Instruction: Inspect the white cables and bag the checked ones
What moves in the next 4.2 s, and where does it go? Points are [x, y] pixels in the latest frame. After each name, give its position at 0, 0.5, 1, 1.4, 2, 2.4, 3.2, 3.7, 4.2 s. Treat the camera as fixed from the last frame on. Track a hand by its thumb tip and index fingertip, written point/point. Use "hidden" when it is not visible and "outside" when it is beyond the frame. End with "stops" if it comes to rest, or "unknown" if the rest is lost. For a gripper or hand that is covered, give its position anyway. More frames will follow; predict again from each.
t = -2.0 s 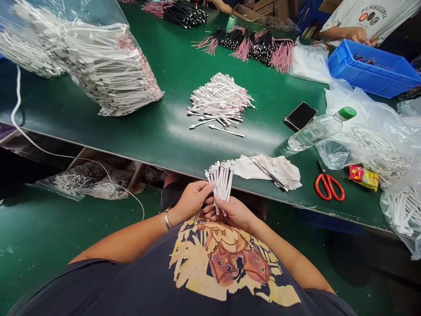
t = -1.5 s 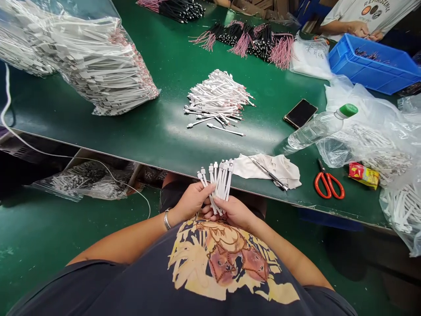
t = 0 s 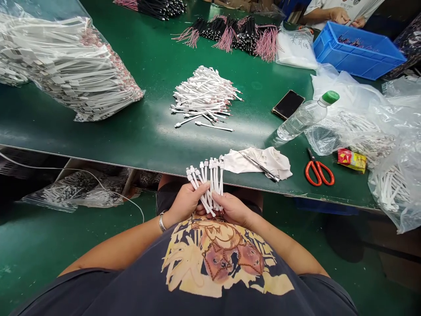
left hand: [209, 184]/[207, 196] [213, 187]/[211, 195] [212, 186]/[209, 194] [218, 188]/[213, 196] [214, 187]/[211, 196] [216, 185]/[215, 191] [213, 183]/[212, 195] [210, 182]/[209, 197] [212, 185]/[208, 193]
right hand: [211, 193]/[200, 203] [214, 189]/[201, 206] [211, 193]/[206, 203] [216, 188]/[202, 202] [215, 190]/[205, 204] [214, 192]/[203, 205] [217, 189]/[200, 202] [211, 189]/[197, 204] [204, 199]/[197, 208]

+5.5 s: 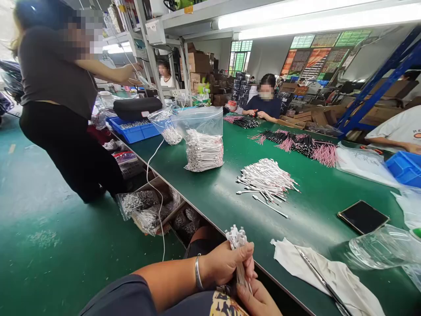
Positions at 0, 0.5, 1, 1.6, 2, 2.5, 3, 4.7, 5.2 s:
bunch of white cables: [239, 255] [231, 245] [221, 233] [243, 231] [236, 245] [227, 234] [200, 86] hidden hidden
right hand: [239, 285]/[222, 281] [266, 281]/[268, 235] [240, 257]/[240, 229] [246, 247]/[245, 253] [247, 247]/[243, 252] [241, 234]/[234, 238] [244, 211]/[246, 198] [245, 207]/[242, 211] [249, 205]/[245, 207]

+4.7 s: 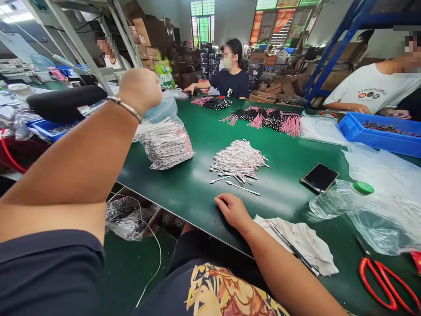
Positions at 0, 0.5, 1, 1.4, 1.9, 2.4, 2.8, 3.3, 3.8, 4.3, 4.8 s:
right hand: [217, 199]/[215, 203] [219, 197]/[216, 199] [236, 142]/[241, 141] [236, 137]/[242, 142] [228, 144]/[233, 148] [229, 173]/[226, 165] [231, 189]/[231, 176] [233, 187]/[236, 176] [234, 187]/[234, 174] [234, 186]/[239, 170] [236, 186]/[234, 171]

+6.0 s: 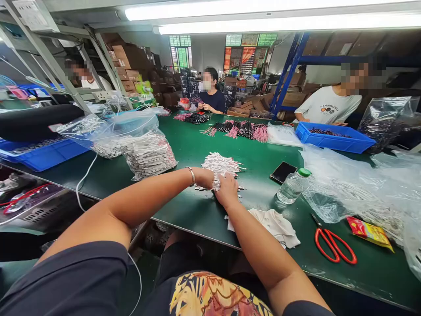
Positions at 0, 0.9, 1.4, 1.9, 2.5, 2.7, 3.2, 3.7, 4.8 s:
bunch of white cables: [214, 183] [197, 184] [216, 199] [215, 178] [214, 191] [196, 182] [215, 186] [224, 185] [191, 211]
left hand: [213, 191]/[209, 190] [197, 187]/[190, 192] [220, 203]/[217, 209] [216, 187]/[216, 191] [219, 197]/[219, 199] [200, 177]/[206, 178] [217, 192]/[224, 182] [199, 177]/[213, 182] [142, 198]/[157, 182]
right hand: [215, 187]/[219, 175] [221, 186]/[225, 176] [226, 189]/[225, 178] [217, 182]/[218, 172] [206, 193]/[214, 171] [205, 195]/[209, 174] [204, 197]/[203, 191] [211, 187]/[205, 187] [192, 211]/[184, 211]

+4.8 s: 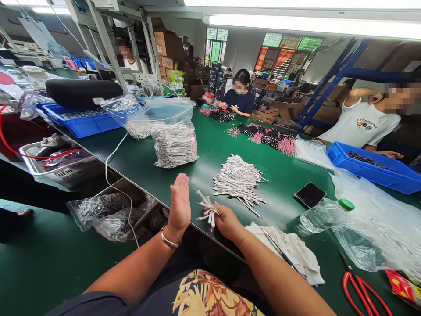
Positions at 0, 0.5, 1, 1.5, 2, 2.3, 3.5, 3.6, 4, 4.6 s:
bunch of white cables: [210, 211] [221, 199] [212, 202] [216, 247] [215, 247] [215, 248] stops
left hand: [169, 187]/[183, 173] [215, 212]/[225, 193] [225, 195]/[228, 202] [230, 244]/[232, 254] [212, 244]/[214, 249] [212, 243]/[211, 249] [207, 232]/[202, 225] [206, 231]/[202, 228] [207, 230]/[204, 224] [205, 227]/[205, 232]
right hand: [211, 211]/[203, 208] [212, 212]/[203, 215] [212, 219]/[195, 231] [203, 278]/[193, 277] [205, 265]/[195, 272] [206, 265]/[197, 270] [206, 269]/[198, 273] stops

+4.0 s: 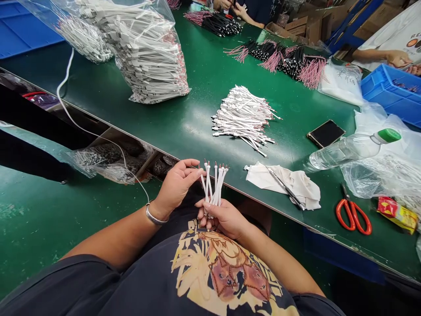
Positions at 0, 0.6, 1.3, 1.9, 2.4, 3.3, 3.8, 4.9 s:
left hand: [202, 170]/[198, 165] [199, 167]/[201, 172] [200, 168]/[201, 172] [204, 174]/[205, 174] [206, 183]/[206, 181] [217, 188]/[217, 191] [216, 186]/[213, 193] [212, 181]/[210, 193]
right hand: [204, 203]/[197, 206] [204, 204]/[198, 206] [205, 203]/[198, 205] [205, 202]/[199, 205] [204, 204]/[197, 207] [207, 202]/[198, 215] [214, 194]/[199, 212] [212, 198]/[199, 208]

